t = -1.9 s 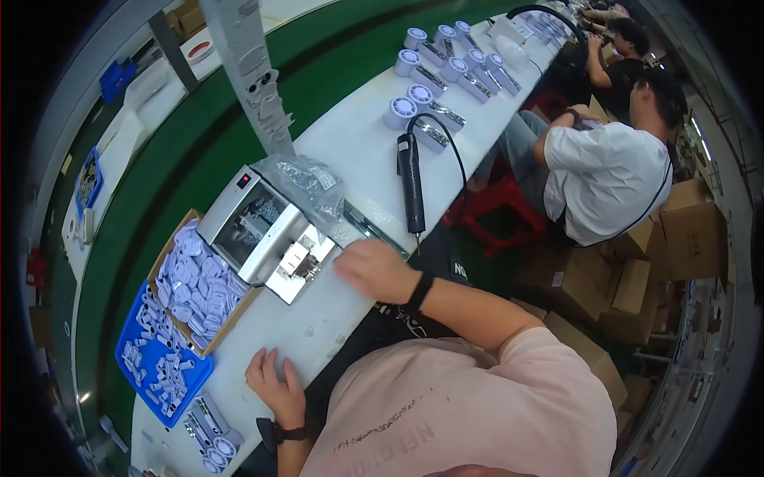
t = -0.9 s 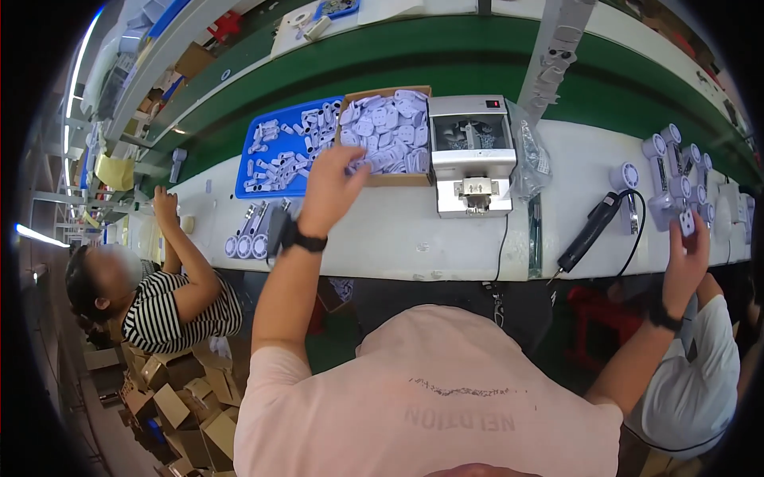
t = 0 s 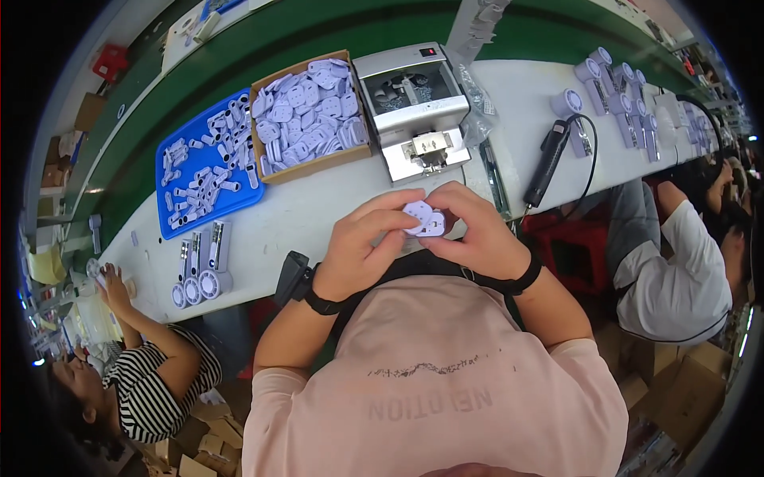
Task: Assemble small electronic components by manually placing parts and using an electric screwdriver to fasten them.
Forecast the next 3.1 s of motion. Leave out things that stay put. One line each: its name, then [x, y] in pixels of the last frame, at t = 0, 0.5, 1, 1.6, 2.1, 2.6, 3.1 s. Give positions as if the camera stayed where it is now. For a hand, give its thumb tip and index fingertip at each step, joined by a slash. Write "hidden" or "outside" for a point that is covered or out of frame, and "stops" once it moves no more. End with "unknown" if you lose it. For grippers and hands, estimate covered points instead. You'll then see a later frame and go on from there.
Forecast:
black electric screwdriver: [547, 162] [547, 162] [547, 162] [545, 163] [558, 174] [534, 161] [556, 175]
lavender handheld fan body: [427, 219] [440, 213] [432, 208] [422, 208] [413, 206] [413, 210] [399, 206]
small lavender plastic cover: [421, 218] [421, 242] [424, 221] [425, 218] [401, 217] [401, 225] [401, 207]
left hand: [397, 231]/[411, 219] [414, 258]/[420, 246] [425, 242]/[426, 222] [425, 236]/[427, 219] [403, 235]/[401, 217] [406, 242]/[402, 224] [414, 232]/[415, 214]
right hand: [431, 241]/[427, 207] [428, 252]/[425, 222] [442, 195]/[436, 183] [544, 156]/[558, 161] [566, 161]/[557, 137] [533, 147]/[534, 129] [572, 158]/[573, 133]

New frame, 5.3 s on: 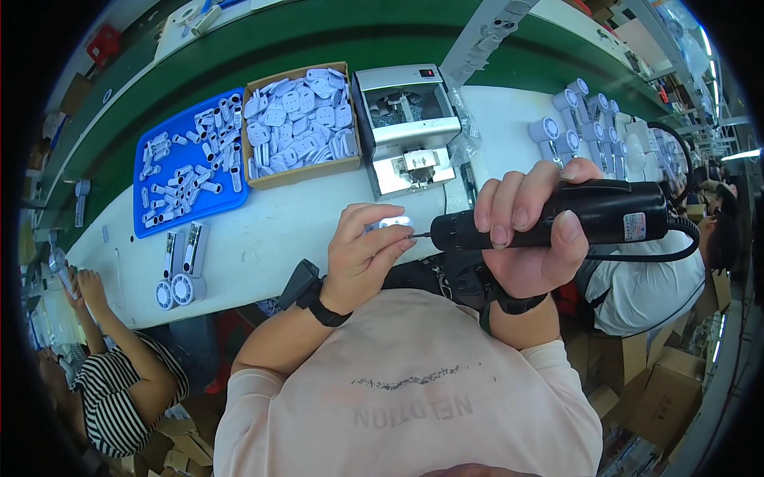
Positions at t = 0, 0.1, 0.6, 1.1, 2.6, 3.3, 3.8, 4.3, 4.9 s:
black electric screwdriver: hidden [550, 220] [554, 221] [526, 208] [478, 203] [536, 149] [481, 164] [476, 229] [464, 222]
lavender handheld fan body: [388, 227] [387, 227] [391, 233] [394, 239] [400, 232] [372, 232] [374, 239] [383, 240] [388, 237]
small lavender plastic cover: [394, 223] [394, 223] [399, 229] [406, 234] [409, 227] [378, 228] [389, 231] [395, 229] [397, 227]
left hand: [407, 243]/[408, 231] [407, 243]/[408, 232] [414, 246]/[405, 214] [419, 249]/[408, 214] [423, 244]/[413, 208] [389, 248]/[386, 227] [399, 248]/[388, 214] [407, 247]/[397, 216] [408, 246]/[401, 224]

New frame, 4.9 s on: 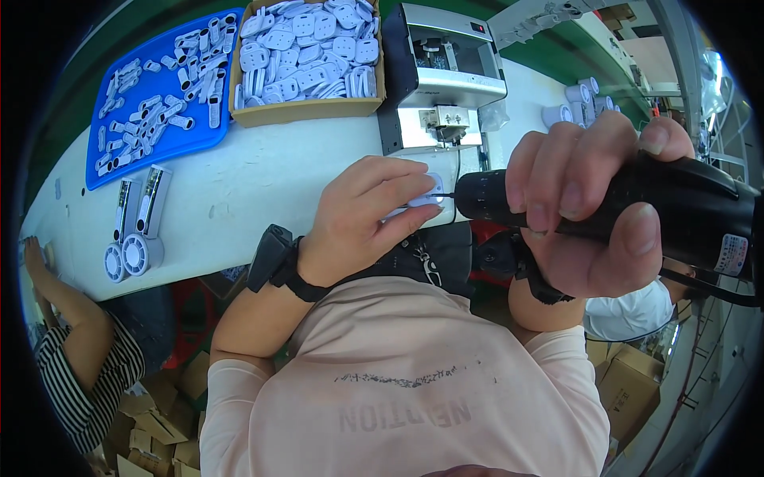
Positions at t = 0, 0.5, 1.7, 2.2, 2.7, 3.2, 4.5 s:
black electric screwdriver: [621, 209] [621, 209] [620, 188] [629, 199] [664, 225] [541, 196] [595, 204]
lavender handheld fan body: [411, 200] [414, 196] [405, 197] [407, 200] [415, 198] [213, 180] [171, 207]
lavender handheld fan body: [557, 117] [557, 117] [557, 117] [557, 117] [557, 117] [557, 117] [556, 175]
small lavender plastic cover: [424, 190] [425, 190] [421, 190] [422, 191] [403, 197] hidden hidden
left hand: [432, 213]/[433, 187] [435, 213]/[440, 188] [418, 209]/[427, 170] [426, 211]/[430, 173] [399, 218]/[412, 171] [222, 190]/[210, 154] [182, 168]/[162, 156]
right hand: [652, 249]/[662, 126] [603, 235]/[634, 137] [627, 176]/[633, 128] [610, 211]/[629, 133] [617, 222]/[637, 170] [522, 202]/[532, 192] [581, 191]/[594, 183]

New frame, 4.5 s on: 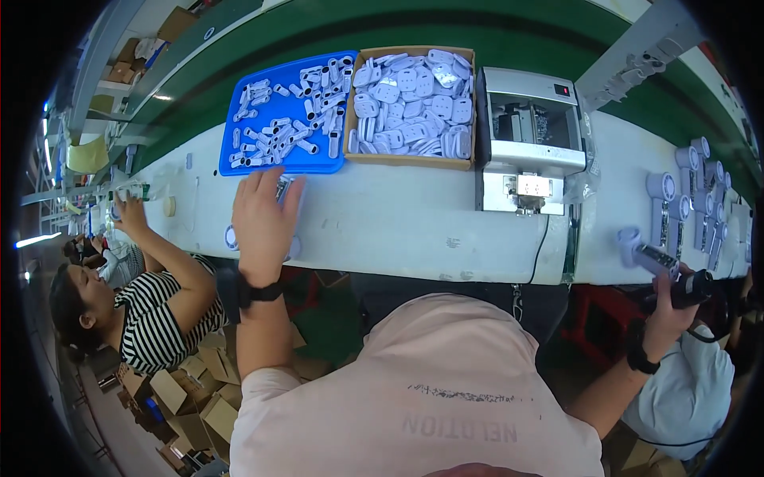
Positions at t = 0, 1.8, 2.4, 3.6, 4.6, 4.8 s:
black electric screwdriver: [678, 292] [612, 199] [643, 320] [615, 176] [604, 342] [608, 342]
lavender handheld fan body: [645, 253] [488, 255] [489, 263] [490, 268] [499, 263] [501, 262]
small lavender plastic cover: hidden [497, 253] [510, 257] [506, 268] [515, 261] [515, 260]
left hand: [303, 185]/[287, 172] [498, 271]/[501, 260] [512, 269]/[518, 241] [508, 288]/[501, 266] [514, 280]/[518, 266] [512, 281]/[522, 262]
right hand: [667, 275]/[683, 267] [561, 187]/[595, 161] [649, 335]/[701, 244] [559, 168]/[585, 140] [565, 357]/[636, 295] [569, 360]/[643, 294]

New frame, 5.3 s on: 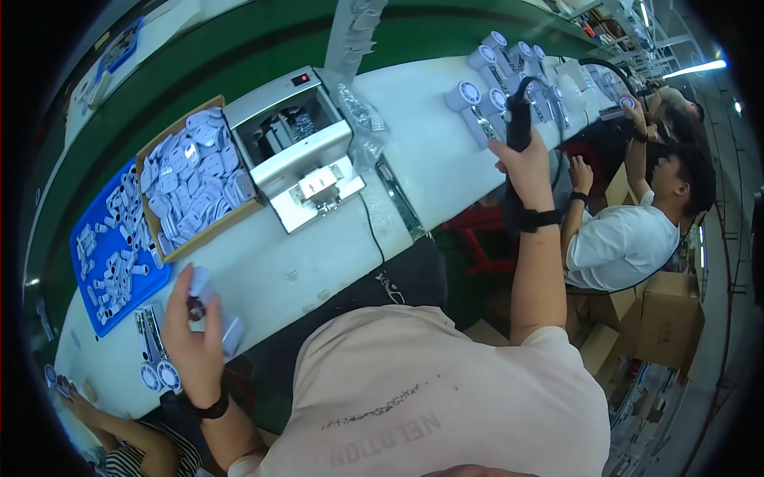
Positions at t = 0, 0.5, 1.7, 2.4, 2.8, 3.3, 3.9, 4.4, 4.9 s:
black electric screwdriver: [518, 129] [510, 135] [378, 213] [471, 172] [384, 152] [383, 138] [443, 215] [412, 260] [358, 124]
lavender handheld fan body: [212, 312] [193, 328] [186, 331] stops
lavender handheld fan body: [473, 111] [473, 111] [350, 246] [330, 259] [325, 262] [329, 264] [336, 264] [337, 263] [328, 279]
small lavender plastic cover: hidden hidden [346, 245] [336, 265] [338, 257] [342, 257] [353, 251] [358, 252] [347, 266]
left hand: [218, 302]/[199, 272] [184, 277]/[167, 269] [331, 245]/[337, 229] [349, 283]/[350, 259] [348, 271]/[345, 250] [353, 270]/[343, 246] [361, 263]/[349, 236] [368, 265]/[357, 238] [361, 279]/[332, 256]
right hand: [493, 139]/[505, 132] [495, 144]/[506, 138] [356, 263]/[352, 215] [415, 192]/[426, 144] [320, 184]/[326, 143] [318, 168]/[328, 124] [453, 216]/[442, 112] [360, 285]/[391, 169] [313, 147]/[332, 100]

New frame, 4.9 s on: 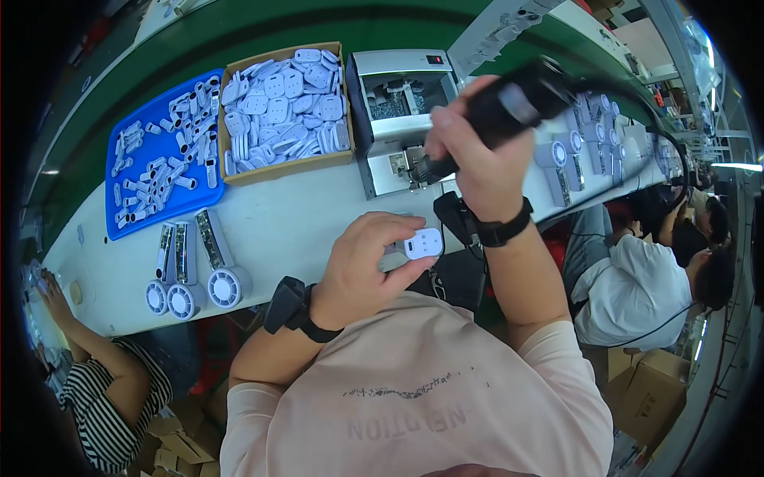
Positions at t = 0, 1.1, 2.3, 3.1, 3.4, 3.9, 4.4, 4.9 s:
black electric screwdriver: [495, 117] [586, 243] [575, 201] [455, 206] [451, 207] [556, 151] [537, 161] [576, 194]
lavender handheld fan body: [406, 249] [423, 235] [213, 258] [210, 264] stops
lavender handheld fan body: [554, 168] [554, 168] [554, 168] [428, 223] [433, 222] [417, 229] [393, 233] [397, 241]
small lavender plastic cover: [423, 243] [433, 229] hidden hidden hidden hidden hidden hidden
small lavender plastic cover: hidden hidden hidden [383, 210] [409, 222] [407, 232] [413, 227] [417, 229]
left hand: [429, 260]/[415, 229] [436, 248]/[436, 213] [242, 190]/[213, 157] [354, 218]/[374, 202] [397, 237]/[416, 226] [407, 251]/[407, 236] [418, 240]/[413, 213] [420, 241]/[418, 215]
right hand: [446, 120]/[477, 87] [551, 259]/[589, 184] [562, 199]/[573, 194] [433, 242]/[434, 201] [422, 242]/[423, 194] [481, 150]/[512, 119] [481, 161]/[501, 123] [529, 197]/[558, 109]

